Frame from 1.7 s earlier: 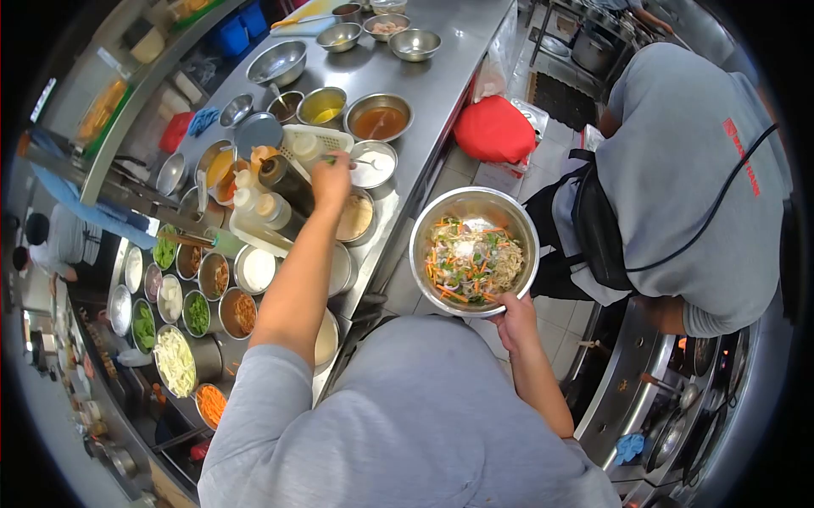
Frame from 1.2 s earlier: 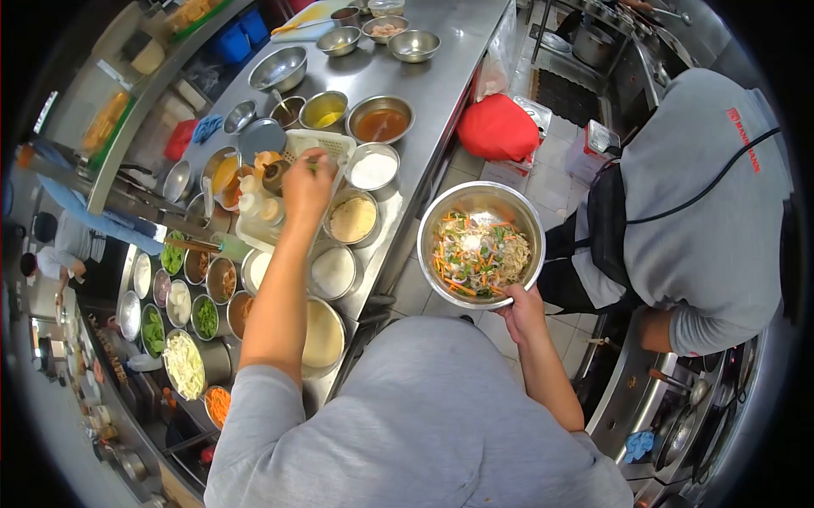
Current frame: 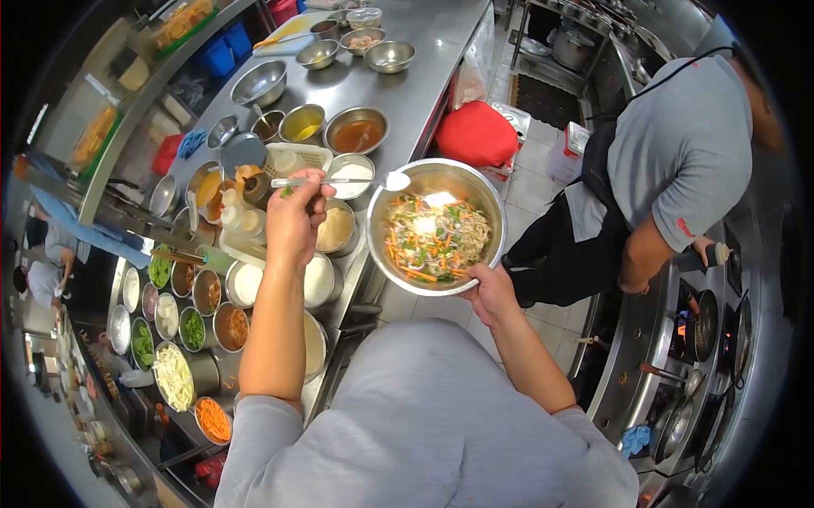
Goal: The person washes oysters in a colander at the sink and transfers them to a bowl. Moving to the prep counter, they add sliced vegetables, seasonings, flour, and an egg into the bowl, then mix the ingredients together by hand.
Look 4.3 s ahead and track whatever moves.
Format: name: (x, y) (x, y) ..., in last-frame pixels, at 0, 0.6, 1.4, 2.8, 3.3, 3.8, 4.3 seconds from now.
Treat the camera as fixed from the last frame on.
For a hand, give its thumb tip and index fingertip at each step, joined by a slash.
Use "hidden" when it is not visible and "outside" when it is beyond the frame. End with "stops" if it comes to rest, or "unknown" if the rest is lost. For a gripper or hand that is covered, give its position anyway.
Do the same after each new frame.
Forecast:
steel mixing bowl of shredded vegetables: (436, 227) (428, 224) (445, 285) (329, 485) (226, 505) (167, 463) (121, 415)
small metal seasoning spoon: (341, 182) (352, 181) (319, 181) hidden hidden hidden hidden
left hand: (313, 172)/(318, 170) (324, 185)/(331, 174) (310, 185)/(311, 180) outside/(319, 504) outside (172, 481)/(155, 465) (121, 428)/(110, 420)
right hand: (469, 266)/(468, 241) (462, 266)/(458, 241) (451, 341)/(463, 311) outside/(356, 500) outside (168, 472)/(166, 459) (117, 421)/(116, 410)

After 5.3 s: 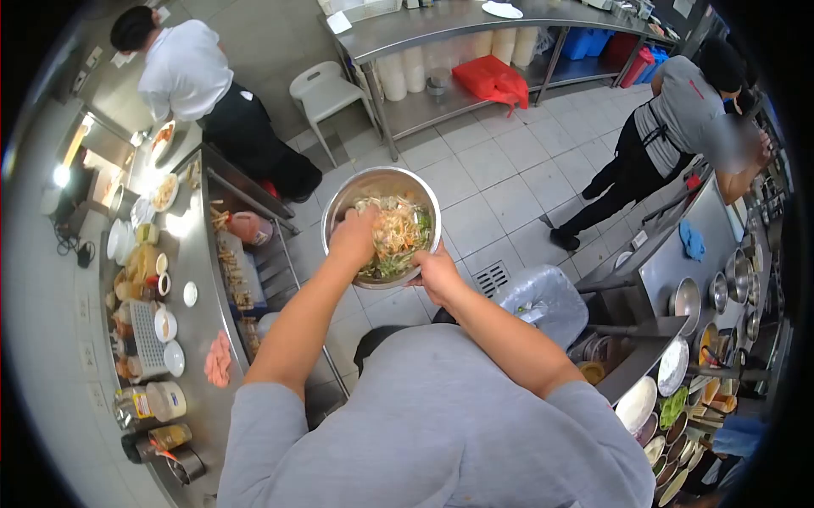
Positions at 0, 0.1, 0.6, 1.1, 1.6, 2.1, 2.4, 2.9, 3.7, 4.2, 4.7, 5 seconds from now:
steel mixing bowl of shredded vegetables: (382, 227) (389, 202) (456, 113) (546, 84) (640, 126) (693, 208) (718, 228) stops
white egg: hidden hidden hidden hidden hidden hidden hidden hidden (713, 175) (735, 184) (740, 215) (745, 218)
left hand: (373, 238)/(373, 211) (386, 198)/(380, 174) (464, 107)/(466, 95) (548, 83)/(560, 73) (665, 109)/(668, 109) (679, 158)/(677, 158) (685, 213)/(688, 217) (676, 244)/(678, 249) (713, 177)/(716, 178) (739, 186)/(739, 191) (740, 218)/(742, 219) (744, 220)/(747, 221)
right hand: (413, 255)/(419, 227) (422, 229)/(427, 204) (478, 119)/(483, 113) (557, 92)/(564, 93) (648, 129)/(651, 135) (696, 205)/(694, 212) (713, 215)/(717, 225) (701, 219)/(710, 231) stops

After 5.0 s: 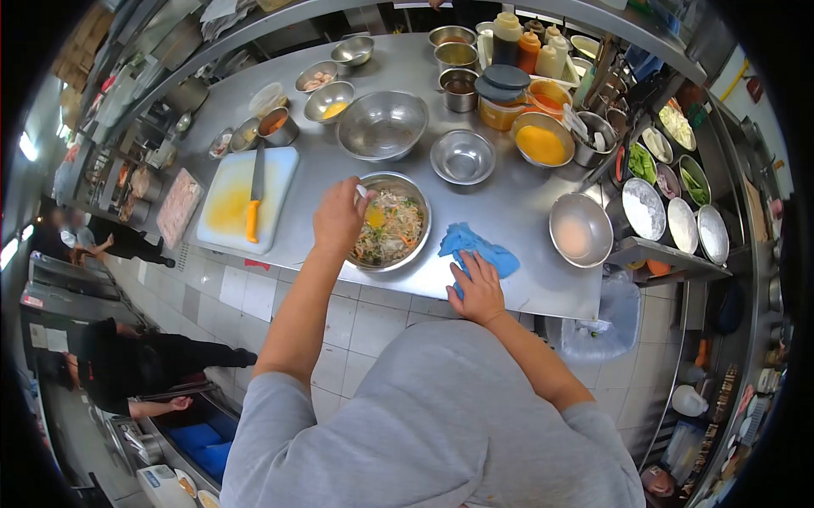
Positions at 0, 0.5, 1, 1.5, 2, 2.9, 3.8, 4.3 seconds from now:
white egg: (361, 192) (391, 190) hidden hidden hidden hidden hidden hidden
left hand: (372, 192)/(356, 180) (413, 192)/(412, 185) (521, 240)/(520, 194) (391, 222)/(381, 197) (389, 246)/(392, 217) (383, 245)/(383, 214) (386, 223)/(384, 206) (392, 212)/(394, 192)

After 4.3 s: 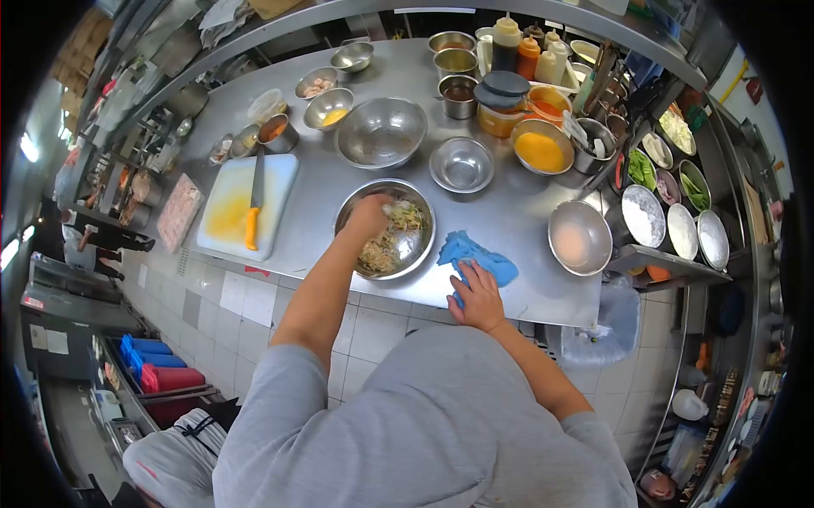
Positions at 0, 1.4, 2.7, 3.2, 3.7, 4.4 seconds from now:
steel mixing bowl of shredded vegetables: (385, 229) (379, 249) (570, 365) (648, 443) (697, 405) (736, 342)
left hand: (391, 221)/(393, 201) (403, 266)/(385, 238) (578, 411)/(590, 398) (652, 459)/(651, 446) (691, 427)/(700, 403) (741, 351)/(745, 344)
right hand: (453, 295)/(455, 277) (400, 280)/(394, 273) (564, 419)/(574, 395) (629, 471)/(646, 463) (685, 433)/(690, 424) (734, 367)/(732, 358)

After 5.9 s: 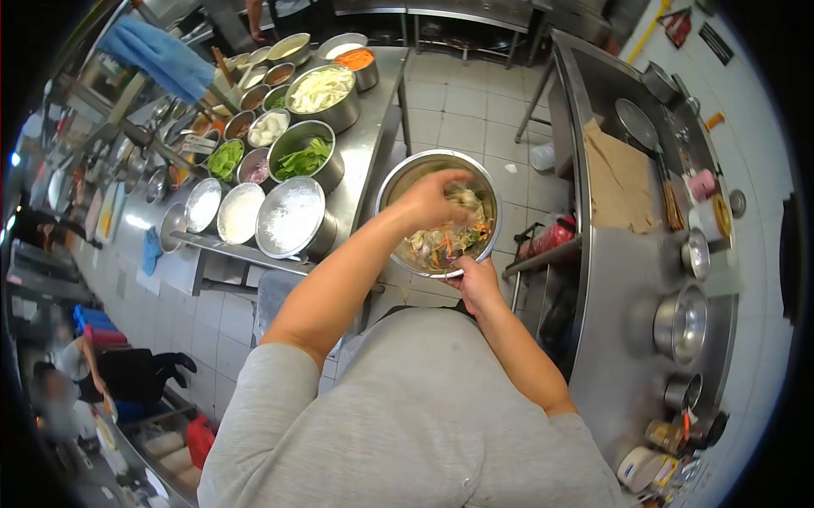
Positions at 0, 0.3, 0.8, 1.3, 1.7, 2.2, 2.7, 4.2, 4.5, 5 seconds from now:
steel mixing bowl of shredded vegetables: (439, 213) (438, 193) (414, 191) (407, 200) (407, 199) (402, 207) (403, 210) (400, 209) (412, 215) (397, 219)
metal ladle: hidden hidden hidden hidden hidden hidden hidden (280, 239) (281, 230) (283, 217)
left hand: (460, 212)/(458, 177) (470, 213)/(450, 189) (431, 205)/(420, 172) (418, 216)/(416, 187) (392, 210)/(391, 180) (410, 217)/(396, 195) (390, 213)/(390, 187) (382, 182)/(374, 170) (306, 227)/(295, 227) (270, 223)/(271, 229)
right hand: (457, 256)/(453, 241) (462, 228)/(455, 212) (454, 221)/(444, 209) (443, 230)/(435, 217) (439, 232)/(435, 212) (435, 238)/(430, 223) (435, 242)/(431, 224) (431, 243)/(427, 225) (441, 248)/(439, 230) (430, 248)/(428, 227)

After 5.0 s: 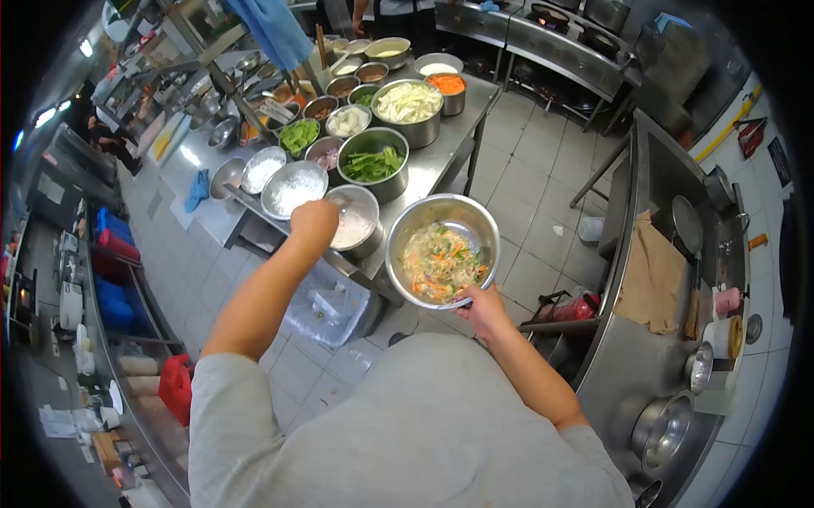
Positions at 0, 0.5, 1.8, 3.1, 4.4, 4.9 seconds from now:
steel mixing bowl of shredded vegetables: (443, 251) (429, 247) (429, 246) (444, 246) (459, 247) (472, 250)
metal ladle: (341, 215) (346, 228) (341, 232) (342, 232) (355, 235) (355, 235)
left hand: (326, 214)/(325, 219) (335, 229)/(332, 227) (331, 226)/(329, 229) (323, 224)/(327, 224) (476, 258)/(473, 223) (467, 255)/(466, 226)
right hand: (463, 289)/(467, 268) (451, 281)/(454, 262) (450, 280)/(452, 260) (462, 281)/(464, 265) (476, 287)/(475, 270) (487, 290)/(487, 274)

